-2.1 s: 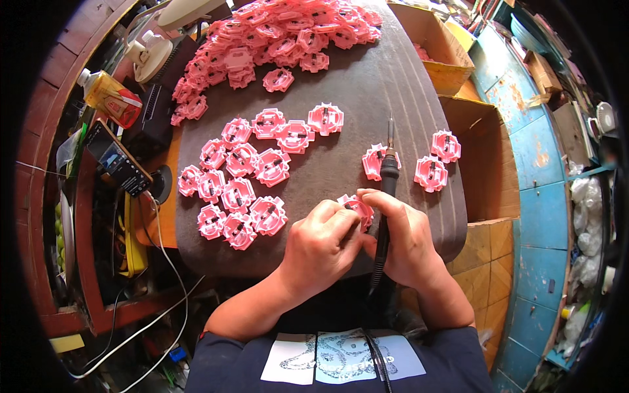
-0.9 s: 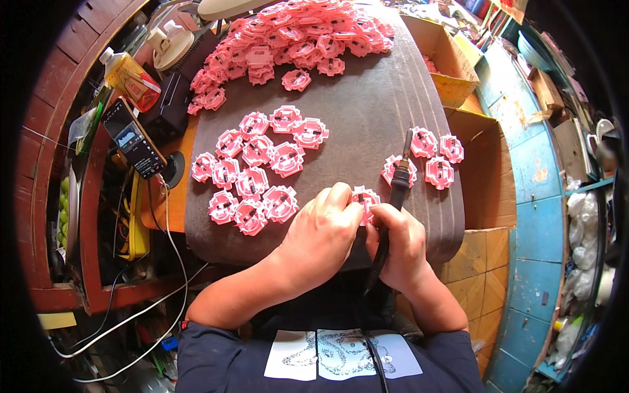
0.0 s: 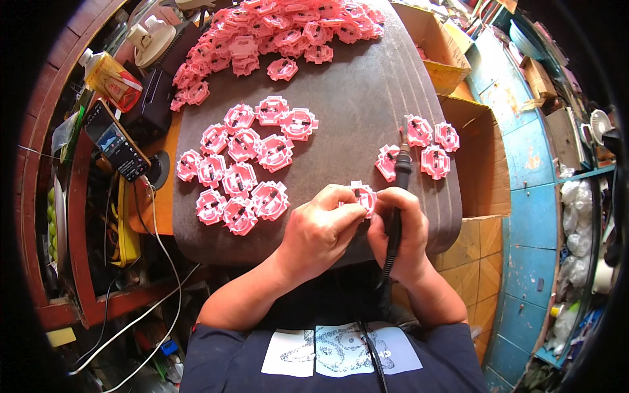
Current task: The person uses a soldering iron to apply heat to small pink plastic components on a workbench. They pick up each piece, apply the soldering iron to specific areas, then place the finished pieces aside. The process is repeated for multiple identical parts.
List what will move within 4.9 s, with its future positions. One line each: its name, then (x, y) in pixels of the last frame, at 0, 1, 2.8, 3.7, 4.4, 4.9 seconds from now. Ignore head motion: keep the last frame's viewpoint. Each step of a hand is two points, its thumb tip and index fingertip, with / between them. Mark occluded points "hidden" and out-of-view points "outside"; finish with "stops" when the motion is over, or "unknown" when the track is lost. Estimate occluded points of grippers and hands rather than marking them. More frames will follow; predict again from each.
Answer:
black soldering iron: (401, 182) (399, 204) (406, 266) (399, 182) (393, 183) (392, 182)
right hand: (374, 217)/(380, 192) (365, 230)/(374, 215) (400, 282)/(405, 271) (365, 229)/(378, 191) (362, 225)/(373, 189) (363, 221)/(371, 188)

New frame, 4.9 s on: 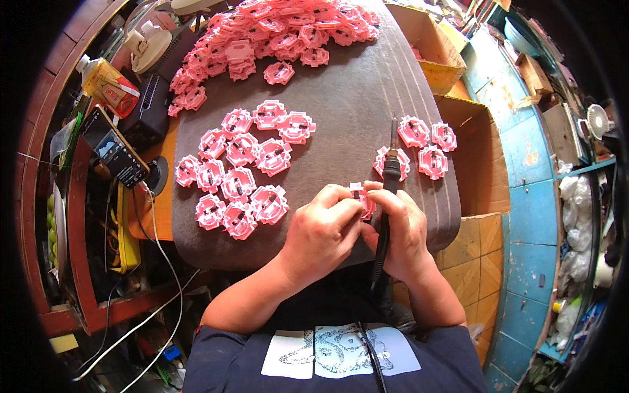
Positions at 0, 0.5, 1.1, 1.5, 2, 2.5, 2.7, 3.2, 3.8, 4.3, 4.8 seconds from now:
black soldering iron: (390, 183) (407, 174) (392, 215) (361, 211) (369, 198) (374, 193) (373, 215) (372, 216) (372, 274) (371, 275) (387, 238)
pink plastic component: (360, 201) (376, 180) (380, 176) stops
pink plastic component: (268, 204) (270, 201) (318, 213) (327, 210) stops
pink plastic component: (391, 163) (397, 156) (402, 155) stops
left hand: (359, 216)/(363, 207) (280, 232)/(278, 213) (309, 234)/(316, 213) (323, 234)/(331, 213) (328, 235)/(339, 218) (329, 229)/(334, 216) (328, 229)/(332, 219) stops
right hand: (362, 223)/(370, 190) (380, 203)/(387, 171) (352, 245)/(367, 228) (335, 244)/(333, 228) (342, 234)/(344, 214) (342, 230)/(350, 213) (339, 243)/(346, 232) (340, 254)/(348, 233) (367, 300)/(369, 278) (366, 300)/(368, 280) (371, 261)/(376, 246)

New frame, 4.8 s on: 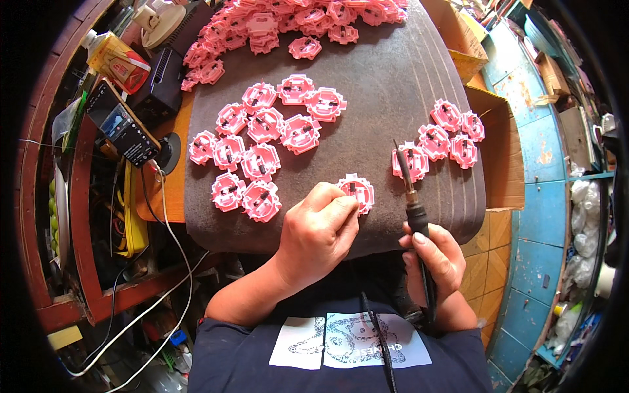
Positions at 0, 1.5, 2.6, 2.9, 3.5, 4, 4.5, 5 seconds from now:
black soldering iron: (419, 226) (391, 171) (411, 154) (447, 152) (410, 187) (405, 177) (418, 204) (409, 197)
pink plastic component: (410, 162) (410, 162) (410, 162) (435, 148) stops
pink plastic component: (355, 194) (355, 194) (377, 174) (403, 152) stops
pink plastic component: (300, 134) (300, 134) (303, 129) (322, 149) (366, 195) (365, 189) stops
pink plastic component: (433, 141) (433, 141) (433, 141) (463, 139) (456, 133) stops
pink plastic component: (463, 150) (463, 150) (463, 150) (484, 161) (480, 157) stops
left hand: (353, 212)/(356, 205) (356, 210)/(358, 203) (307, 149)/(302, 135) (354, 181)/(348, 173) (348, 211)/(369, 183) (365, 215)/(374, 200) (366, 204)/(368, 196) (365, 207)/(369, 196)
right hand: (398, 249)/(409, 234) (361, 215)/(368, 179) (382, 189)/(395, 154) (413, 171)/(433, 146) (366, 222)/(385, 205) (377, 213)/(385, 197) (371, 231)/(387, 222) (370, 222)/(383, 210)

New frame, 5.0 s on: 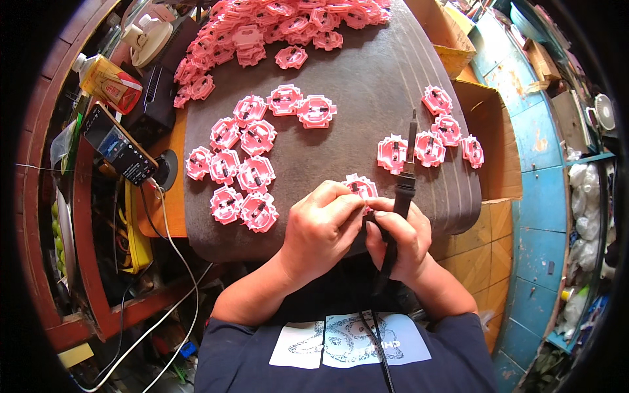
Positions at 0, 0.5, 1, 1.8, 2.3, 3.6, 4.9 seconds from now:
black soldering iron: (402, 198) (422, 222) (405, 261) (406, 261) (387, 188) (390, 168) (392, 164)
left hand: (360, 211)/(363, 200) (357, 213)/(361, 202) (357, 212)/(360, 203) (356, 211)/(358, 203) (340, 208)/(344, 201) (357, 214)/(358, 206) (314, 131)/(314, 109)
right hand: (366, 225)/(377, 213) (394, 298)/(422, 230) (401, 294)/(402, 268) (401, 296)/(402, 268) (373, 232)/(370, 197) (363, 216)/(368, 178) (362, 203)/(372, 172)

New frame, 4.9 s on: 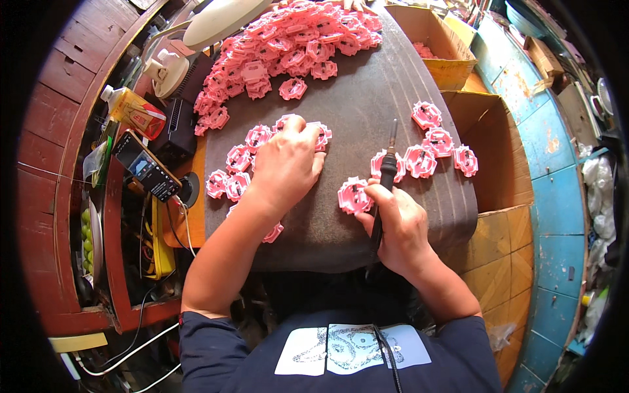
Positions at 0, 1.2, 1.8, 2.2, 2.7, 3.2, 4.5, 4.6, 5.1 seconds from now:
black soldering iron: (386, 179) (376, 212) (384, 195) (389, 220) (390, 217) (397, 268) (395, 274) (395, 274) (418, 243)
pink plastic component: (355, 196) (370, 182) stops
pink plastic component: (316, 137) (346, 214) stops
left hand: (317, 154)/(316, 133) (345, 242)/(355, 210) (350, 234)/(356, 222) (353, 230)/(356, 219) (350, 231)/(353, 221) stops
right hand: (362, 216)/(367, 187) (356, 246)/(350, 228) (359, 234)/(362, 211) (360, 245)/(361, 235) (360, 249)/(366, 232) (393, 289)/(401, 271) (398, 289)/(397, 276) (398, 289)/(397, 276) (401, 273)/(417, 253)

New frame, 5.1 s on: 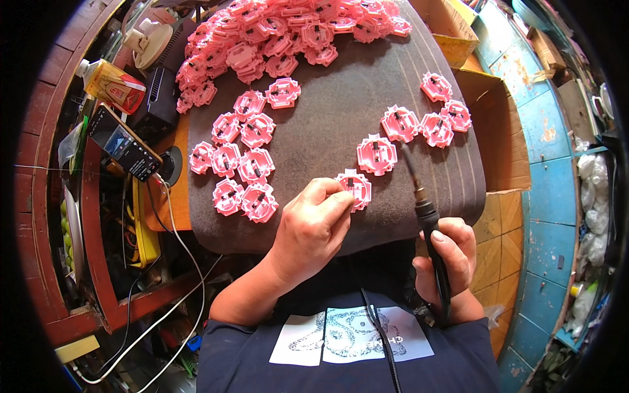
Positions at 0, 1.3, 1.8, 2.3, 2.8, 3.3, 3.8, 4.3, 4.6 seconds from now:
black soldering iron: (429, 224) (394, 167) (395, 166) (399, 164) (441, 139) (402, 210) (367, 199) (384, 181) (386, 174)
pink plastic component: (353, 189) (353, 189) (353, 189) (353, 188) (380, 147) stops
pink plastic component: (258, 202) (258, 202) (258, 202) (261, 200) (315, 197) (334, 193) (338, 194) stops
left hand: (347, 211)/(351, 199) (351, 209)/(356, 196) (350, 208)/(355, 197) (277, 224)/(268, 210) (326, 220)/(324, 200) (335, 222)/(340, 200) (334, 232)/(343, 207) (338, 219)/(346, 203) (345, 216)/(351, 201)
right hand: (410, 256)/(430, 235) (360, 212)/(373, 176) (359, 212)/(372, 177) (364, 208)/(375, 173) (398, 176)/(415, 142) (359, 237)/(376, 225) (344, 230)/(341, 213) (355, 220)/(359, 195) (355, 214)/(367, 187)

